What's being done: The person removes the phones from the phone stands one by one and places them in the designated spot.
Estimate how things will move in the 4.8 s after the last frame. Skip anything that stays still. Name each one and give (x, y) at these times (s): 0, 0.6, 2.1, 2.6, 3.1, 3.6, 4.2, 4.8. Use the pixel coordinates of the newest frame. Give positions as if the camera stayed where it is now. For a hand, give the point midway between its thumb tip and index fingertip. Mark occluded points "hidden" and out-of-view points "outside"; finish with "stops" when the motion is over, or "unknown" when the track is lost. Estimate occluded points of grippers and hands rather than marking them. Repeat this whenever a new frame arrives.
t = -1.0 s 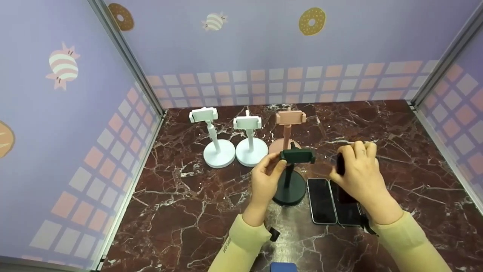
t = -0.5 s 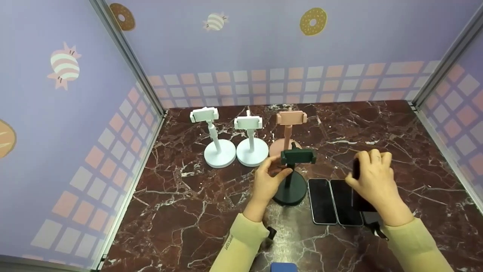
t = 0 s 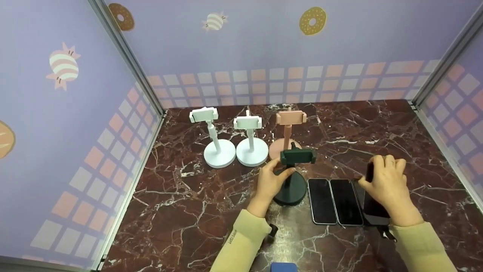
dark green phone stand: (291, 175) (291, 175) (322, 152) (327, 144) stops
black smartphone: (375, 190) (392, 196) (396, 197) (395, 196) (394, 196) (393, 197) stops
left hand: (290, 161) (291, 162) (324, 138) (329, 130) stops
right hand: (366, 168) (378, 173) (381, 176) (378, 175) (378, 175) (377, 176) (372, 174) (370, 176)

